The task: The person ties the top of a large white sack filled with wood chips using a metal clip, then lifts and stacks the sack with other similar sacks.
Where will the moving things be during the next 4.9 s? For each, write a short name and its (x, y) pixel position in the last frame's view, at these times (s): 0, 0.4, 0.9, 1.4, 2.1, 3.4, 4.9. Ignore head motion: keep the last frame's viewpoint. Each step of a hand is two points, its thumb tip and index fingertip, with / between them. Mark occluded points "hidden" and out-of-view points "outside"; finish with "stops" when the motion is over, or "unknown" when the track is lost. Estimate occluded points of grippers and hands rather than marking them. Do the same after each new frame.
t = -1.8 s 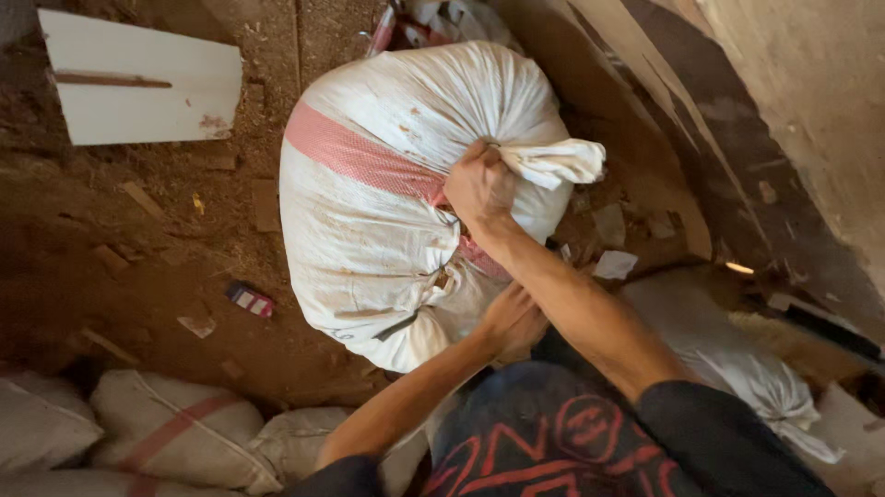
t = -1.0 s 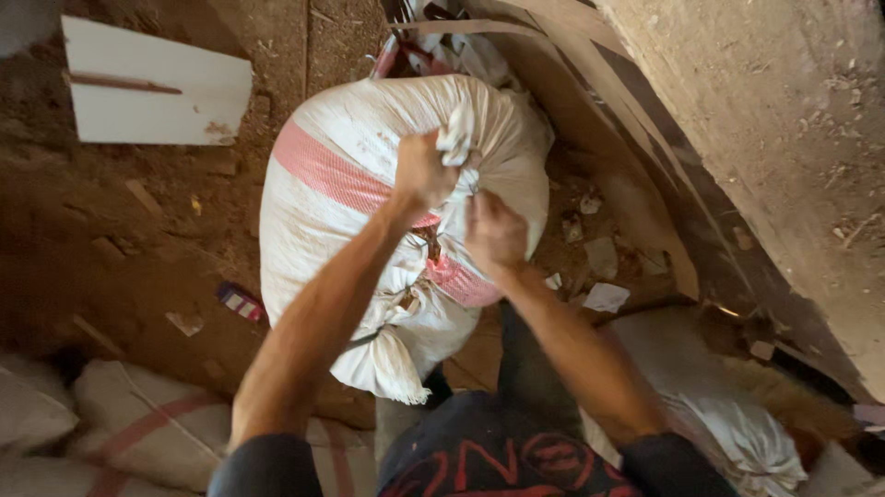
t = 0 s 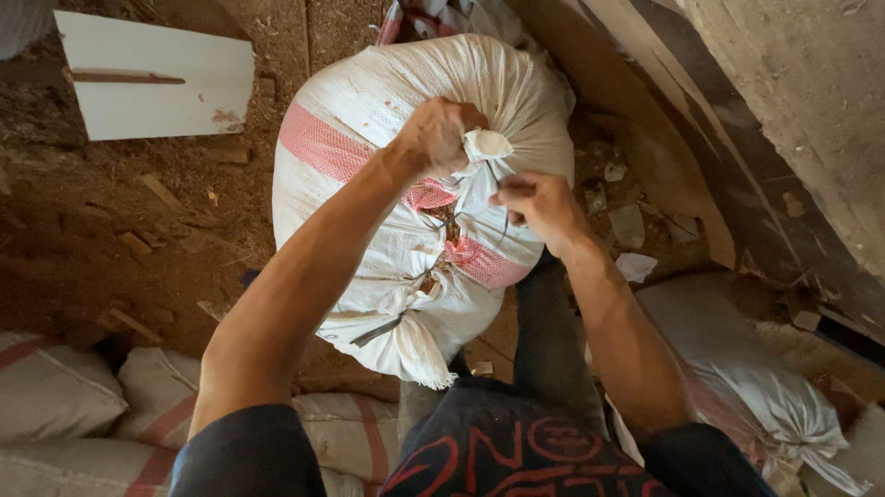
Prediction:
thin black tie strip: (496, 185) (479, 181) (492, 181) (476, 177) (487, 179) (465, 189) (477, 182)
left hand: (464, 140)/(482, 130) (463, 148)/(487, 137) (463, 148)/(493, 130) (461, 147)/(477, 136) (465, 144)/(473, 138) (453, 188)/(491, 150) (460, 170)/(484, 136)
right hand: (502, 191)/(495, 186) (496, 183)/(497, 181) (495, 194)/(501, 192) (472, 186)/(480, 186) (480, 190)/(483, 198) (464, 192)/(474, 198) (478, 200)/(465, 186)

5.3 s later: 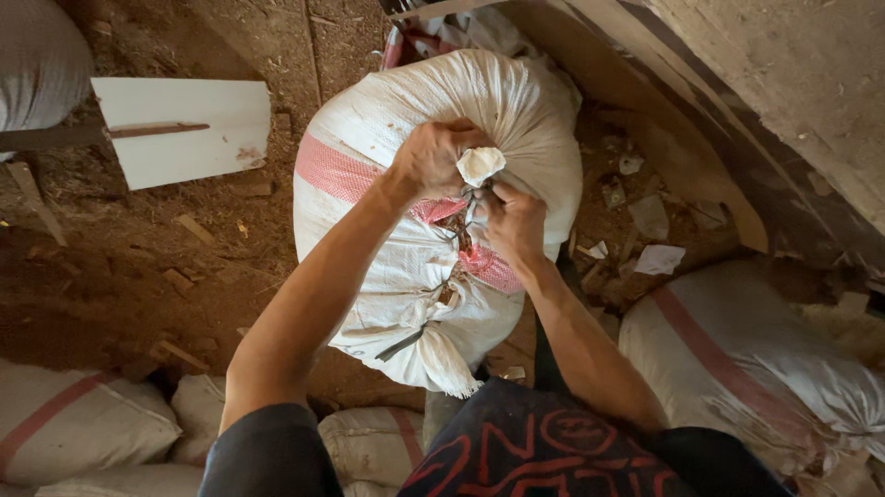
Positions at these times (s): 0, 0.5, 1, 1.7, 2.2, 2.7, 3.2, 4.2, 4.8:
large white sack with red stripe: (436, 215) (429, 218) (418, 219) (412, 220) (412, 233) (420, 224) (439, 211) stops
thin black tie strip: (478, 195) (508, 158) (511, 158) (491, 170) (509, 161) (513, 168) (496, 175) (505, 171) (498, 181)
left hand: (469, 173)/(489, 151) (481, 173)/(489, 152) (493, 162)/(482, 151) (492, 156)/(476, 145) (496, 158)/(480, 139) (477, 199)/(467, 191) (481, 186)/(468, 174) (473, 205)/(456, 186) (500, 219)/(486, 202)
right hand: (480, 194)/(474, 191) (566, 121)/(569, 125) (542, 73)/(540, 84) (505, 130)/(506, 141) (547, 65)/(545, 87) (517, 197)/(518, 188) (493, 191)/(496, 182) (523, 196)/(521, 197) (516, 215)/(520, 205)

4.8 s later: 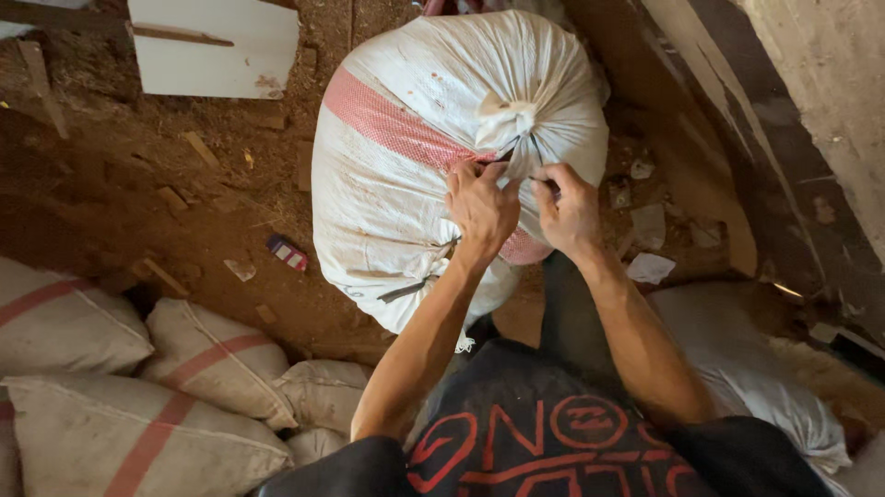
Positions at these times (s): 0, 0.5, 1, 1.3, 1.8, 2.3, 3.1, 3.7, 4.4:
left hand: (515, 184)/(505, 166) (517, 176)/(509, 162) (494, 167)/(489, 156) (515, 141)/(496, 137) (509, 151)/(495, 144) (505, 147)/(492, 153) (515, 138)/(504, 136) (518, 143)/(510, 132) (515, 155)/(510, 138)
right hand: (533, 182)/(539, 173) (528, 173)/(535, 162) (528, 170)/(532, 167) (524, 162)/(523, 162) (516, 149)/(521, 148) (515, 159)/(507, 152) (536, 143)/(546, 139) (541, 141)/(535, 134) (534, 142)/(544, 117)

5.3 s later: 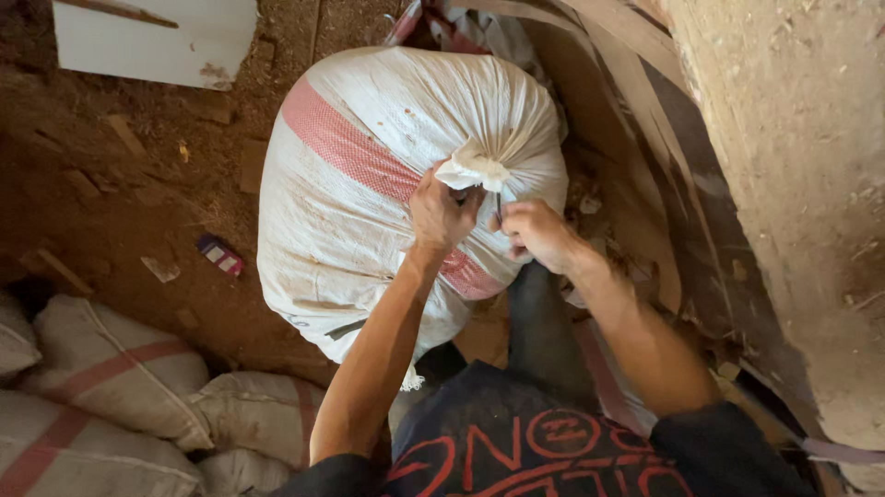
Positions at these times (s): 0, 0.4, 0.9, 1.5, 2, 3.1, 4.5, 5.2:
large white sack with red stripe: (407, 202) (401, 203) (379, 197) (388, 225) (407, 235) (334, 377) (208, 372) (204, 310)
thin black tie strip: (498, 202) (503, 172) hidden hidden hidden (368, 410) (132, 376) hidden
left hand: (483, 188)/(466, 164) (489, 191)/(468, 165) (479, 183)/(466, 159) (421, 297)/(363, 307) (408, 291)/(364, 293) (311, 394)/(278, 393) (194, 432)/(149, 443) (112, 448)/(131, 435)
right hand: (509, 224)/(501, 226) (553, 150)/(554, 165) (511, 144)/(519, 140) (501, 111)/(532, 75) (490, 103)/(490, 71) (390, 406)/(381, 394) (379, 260)/(384, 227) (319, 128)/(346, 77)

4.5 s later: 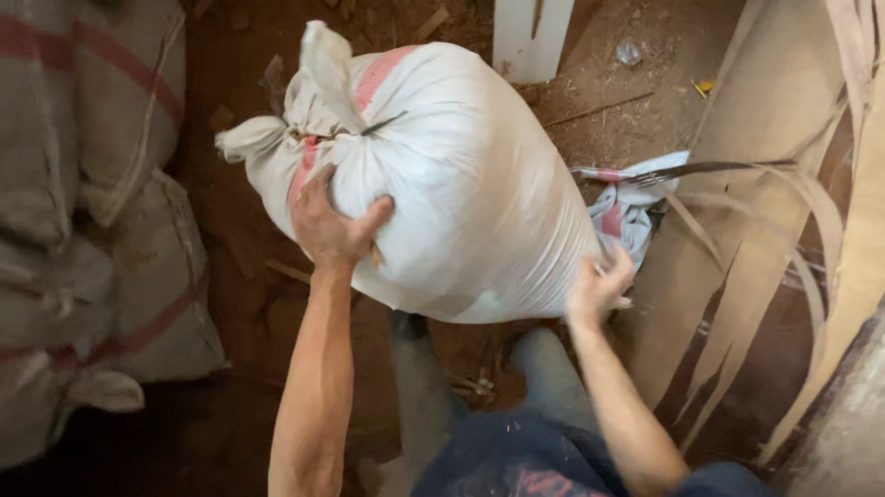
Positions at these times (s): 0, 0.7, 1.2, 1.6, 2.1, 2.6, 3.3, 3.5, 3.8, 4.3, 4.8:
large white sack with red stripe: (436, 186) (424, 151) (312, 127) (261, 112) (241, 72) (242, 35) (253, 41) (244, 44) (237, 36) (239, 44) (242, 35)
left hand: (385, 206)/(330, 170) (279, 137)/(255, 144) (302, 163)/(242, 159) (335, 121)/(282, 90) (300, 19)/(265, 3) outside (277, 20)/(272, 4) (277, 70)/(240, 40) (288, 58)/(239, 25) (290, 59)/(247, 26) (274, 67)/(242, 49)
right hand: (589, 256)/(620, 244) (584, 164)/(622, 163) (386, 127)/(427, 90) (304, 34)/(344, 4) (298, 7)/outside (340, 7)/outside outside (301, 10)/outside outside outside (332, 35)/(364, 13)

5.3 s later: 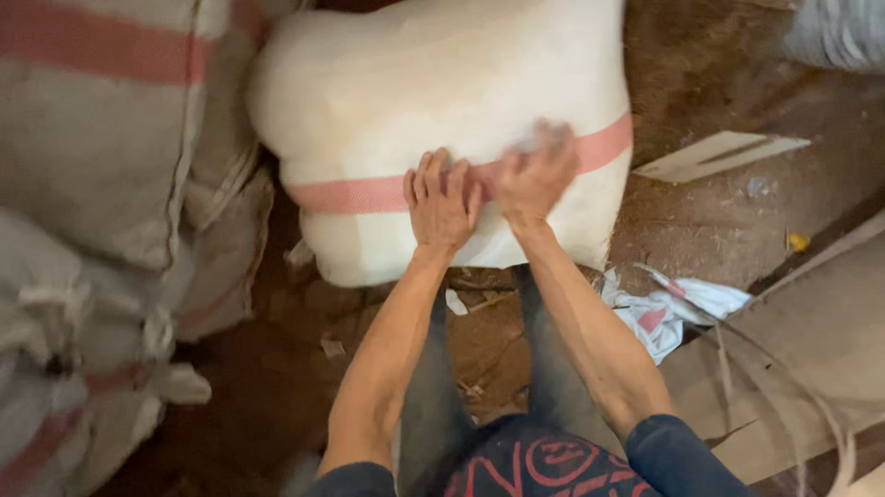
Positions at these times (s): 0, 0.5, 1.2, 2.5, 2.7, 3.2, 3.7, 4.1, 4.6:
large white sack with red stripe: (449, 138) (420, 110) (434, 139) (433, 220) (432, 217) (432, 221) (437, 228) (459, 297) (474, 376)
left hand: (478, 184)/(463, 159) (410, 165)/(363, 141) (280, 82)/(259, 104) (252, 210)/(266, 205) (266, 161)/(254, 171) (285, 134)/(254, 126) (287, 190)/(254, 189) (259, 314)/(262, 307) (258, 485)/(275, 441)
right hand: (516, 147)/(558, 121) (470, 142)/(506, 113) outside (551, 190)/(600, 132) (561, 191)/(607, 136) (551, 189)/(593, 134) (572, 189)/(610, 145) (640, 317)/(656, 272) (720, 393)/(752, 362)

